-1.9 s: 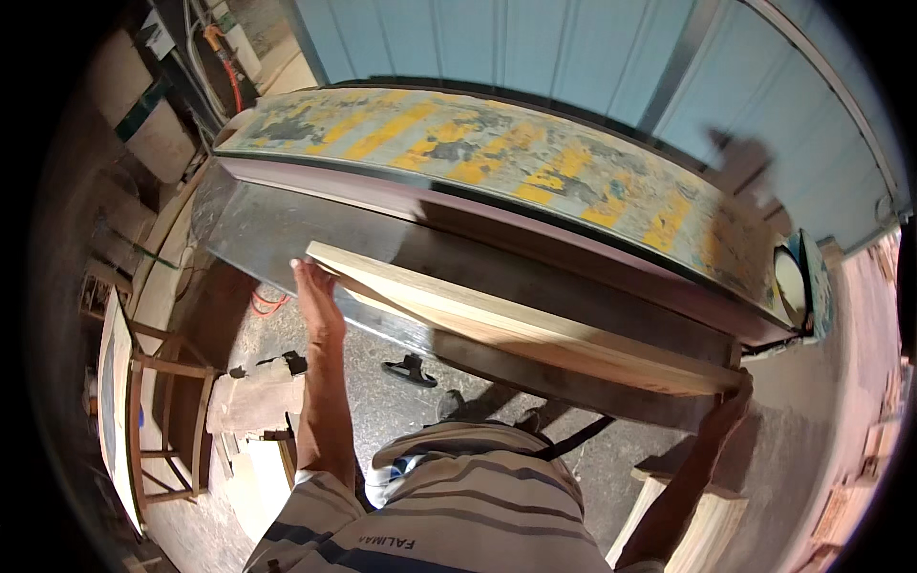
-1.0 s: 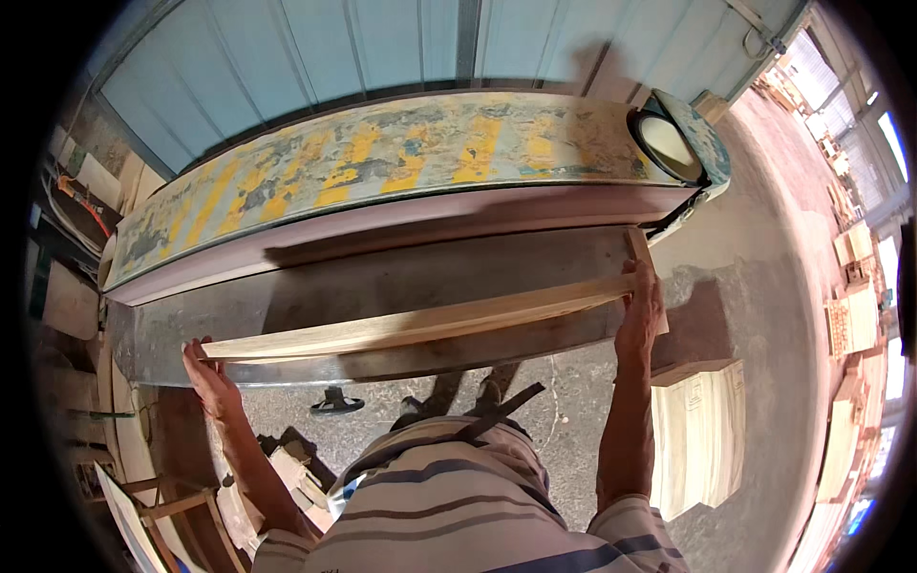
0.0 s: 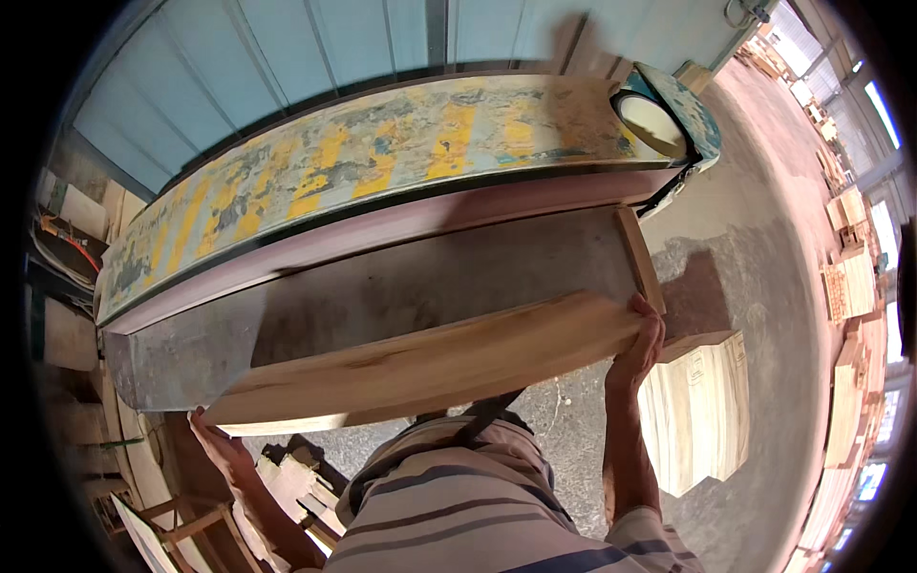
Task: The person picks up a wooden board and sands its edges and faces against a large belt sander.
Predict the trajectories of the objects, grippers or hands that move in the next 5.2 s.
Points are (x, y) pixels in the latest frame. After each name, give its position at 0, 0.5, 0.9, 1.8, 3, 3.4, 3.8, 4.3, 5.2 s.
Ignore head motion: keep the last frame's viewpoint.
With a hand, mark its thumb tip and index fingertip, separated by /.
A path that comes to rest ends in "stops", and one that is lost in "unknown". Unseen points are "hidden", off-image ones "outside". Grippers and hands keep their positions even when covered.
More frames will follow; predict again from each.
wooden board with carved pattern: (430, 368) (422, 340) (416, 318) (416, 300) (421, 292) (459, 282) (430, 284) (396, 289) (401, 284)
left hand: (199, 420)/(190, 409) (251, 417)/(254, 402) (271, 395)/(261, 393) (272, 364)/(256, 367) (288, 296)/(278, 294) (317, 269)/(306, 266) (328, 261)/(317, 257) stops
right hand: (657, 320)/(642, 300) (613, 327)/(609, 322) (590, 314)/(606, 305) (603, 268)/(597, 265) (560, 275)/(562, 278) (600, 264)/(597, 269) (566, 270)/(566, 273) (531, 277)/(532, 279) (537, 273)/(539, 274)

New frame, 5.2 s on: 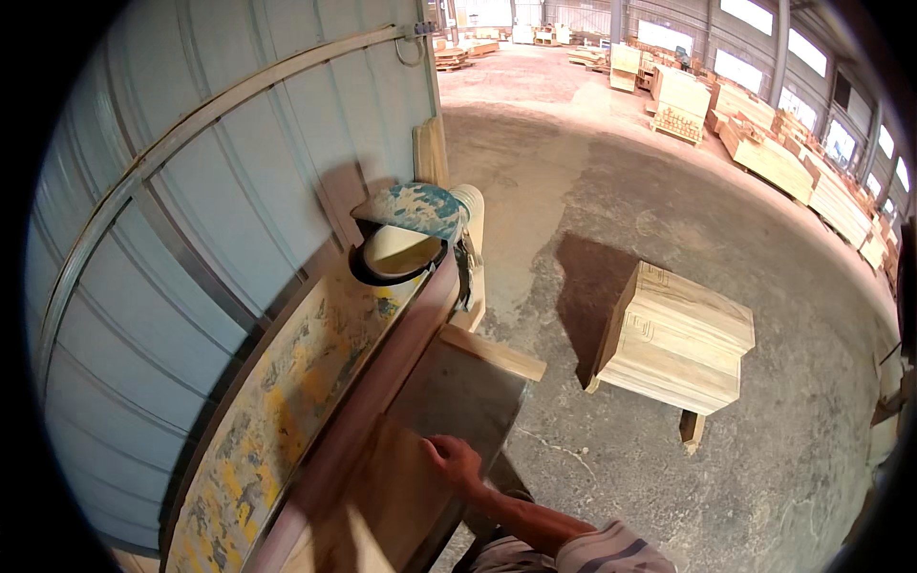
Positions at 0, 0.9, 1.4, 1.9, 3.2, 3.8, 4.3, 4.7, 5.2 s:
wooden board with carved pattern: (361, 523) (374, 520) (380, 527) (373, 537) (377, 532) (404, 559) (408, 554) (403, 537) (390, 546)
left hand: (305, 542)/(298, 545) outside outside outside outside outside outside outside outside
right hand: (429, 443)/(435, 438) (445, 426)/(452, 429) (458, 416)/(462, 421) (459, 400)/(457, 408) (457, 404)/(458, 408) (481, 433)/(486, 431) (467, 434)/(466, 424) (491, 411)/(478, 397) (499, 379)/(484, 366)

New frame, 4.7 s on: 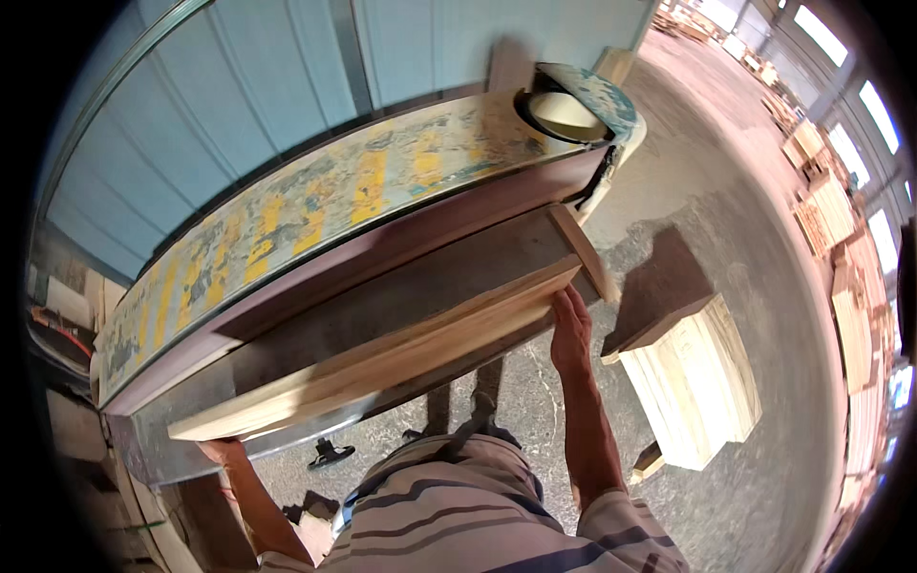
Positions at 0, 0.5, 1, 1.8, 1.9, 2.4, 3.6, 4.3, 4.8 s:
wooden board with carved pattern: (394, 361) (377, 361) (340, 382) (380, 359) (388, 358) (354, 372) (425, 341) (436, 397) (433, 398)
left hand: (194, 428)/(200, 415) (205, 429)/(211, 416) (205, 455)/(215, 438) (194, 431)/(187, 424) (185, 437)/(186, 429) (191, 427)/(172, 440) (495, 390)/(477, 361) (312, 467)/(312, 455) (290, 446)/(300, 416)
right hand: (563, 294)/(556, 276) (591, 270)/(581, 254) (597, 252)/(584, 241) (606, 255)/(582, 252) (585, 254)/(566, 254) (594, 250)/(568, 249) (589, 258)/(558, 260) (591, 359)/(579, 332) (642, 423)/(620, 410)

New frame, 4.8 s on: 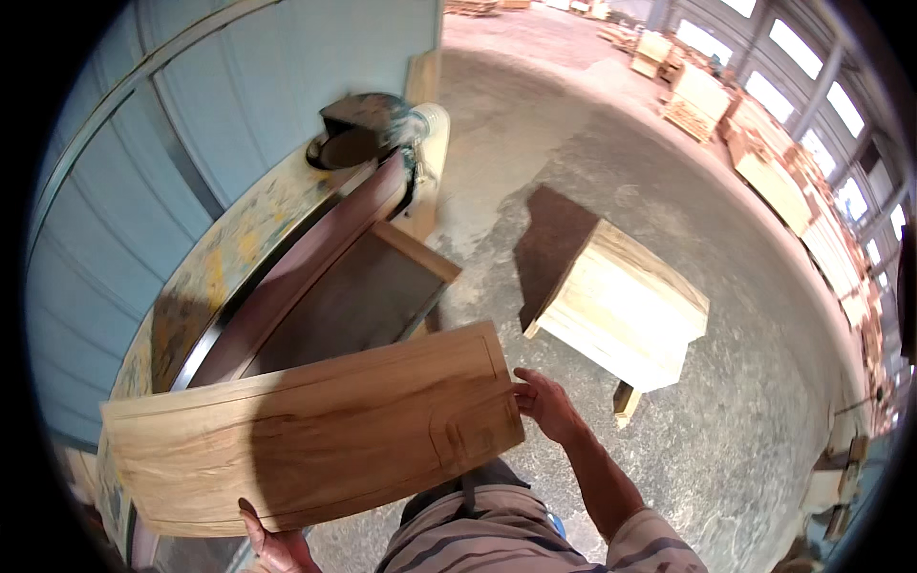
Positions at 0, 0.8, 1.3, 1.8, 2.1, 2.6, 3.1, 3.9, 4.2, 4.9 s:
wooden board with carved pattern: (315, 433) (484, 377) (536, 397) (474, 394) (473, 381) (458, 360) (453, 358) stops
left hand: (238, 516)/(240, 491) (367, 389)/(382, 378) (419, 391)/(409, 373) (412, 388)/(423, 385) (410, 371)/(416, 370) (426, 368)/(426, 369) (425, 360)/(425, 368) (413, 357)/(414, 362) stops
right hand: (534, 376)/(512, 373) (629, 394)/(612, 395) (640, 409)/(625, 412) (644, 430)/(635, 418) (634, 420)/(621, 413) (622, 404)/(604, 400) (619, 396)/(603, 393) (611, 392)/(594, 391) stops

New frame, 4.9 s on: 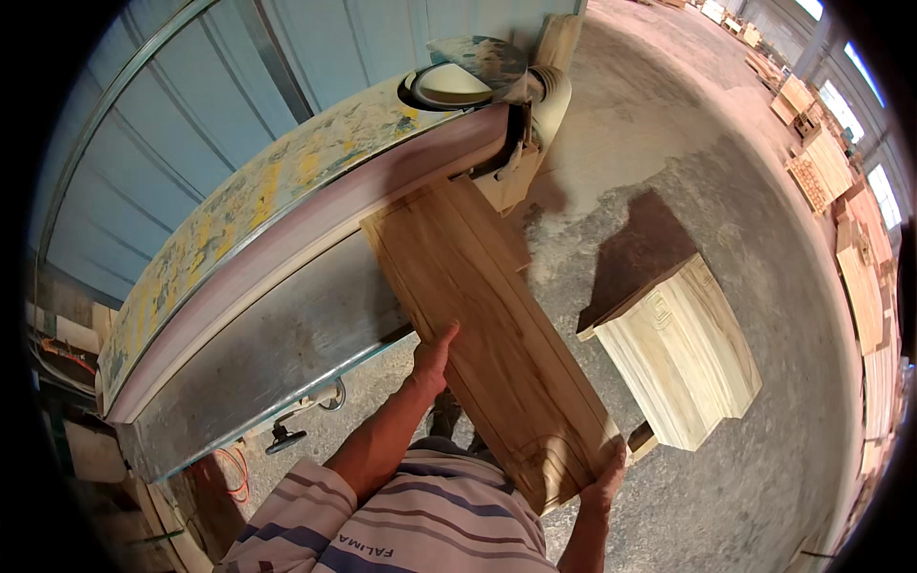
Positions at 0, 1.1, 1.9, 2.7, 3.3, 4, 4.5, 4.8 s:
wooden board with carved pattern: (487, 341) (486, 341) (499, 340) (504, 367) (537, 307) (537, 416) (539, 429) (545, 435)
left hand: (456, 326)/(452, 327) (453, 327)/(452, 327) (445, 325)/(446, 325) (444, 345)/(459, 346) (501, 360)/(496, 331) (465, 416)/(470, 395) (481, 431)/(484, 414) (481, 430)/(482, 413)
right hand: (628, 446)/(614, 435) (621, 448)/(609, 435) (615, 450)/(602, 444) (602, 469)/(610, 455) (640, 449)/(640, 443) (627, 430)/(619, 415) (539, 475)/(575, 455) (562, 470)/(584, 450)

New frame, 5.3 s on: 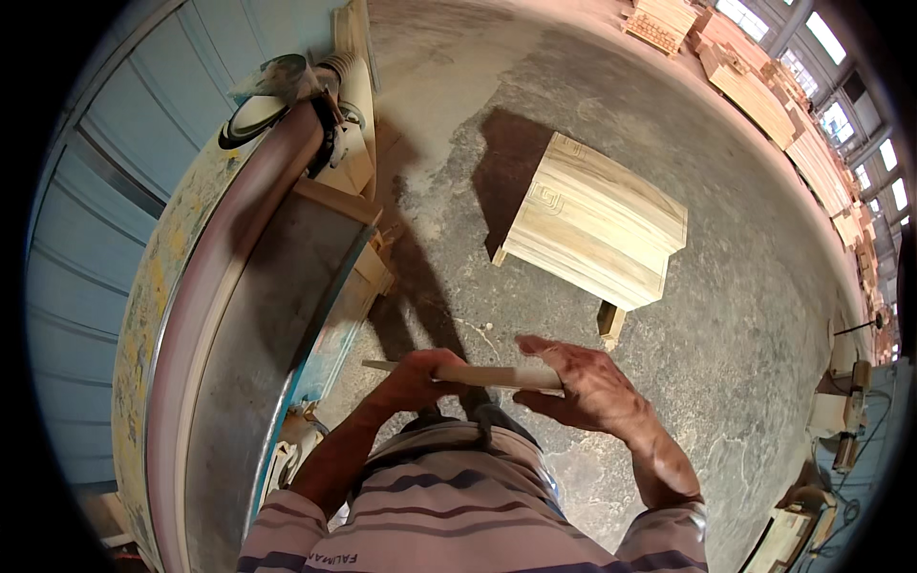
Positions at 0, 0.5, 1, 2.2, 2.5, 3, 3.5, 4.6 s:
wooden board with carved pattern: (473, 375) (553, 373) (608, 322) (405, 305) (402, 297) (394, 295) stops
left hand: (459, 389)/(458, 370) (484, 353)/(468, 335) (508, 274)/(533, 283) (366, 316)/(371, 315) (366, 306)/(371, 311) (356, 302)/(362, 308) (353, 303)/(358, 309) (352, 299)/(355, 306)
right hand: (531, 391)/(532, 344) (623, 361)/(621, 361) (764, 436)/(778, 419) (583, 341)/(570, 330) (579, 334)/(569, 324) (569, 328)/(557, 322) (562, 325)/(551, 321) (558, 325)/(545, 322)

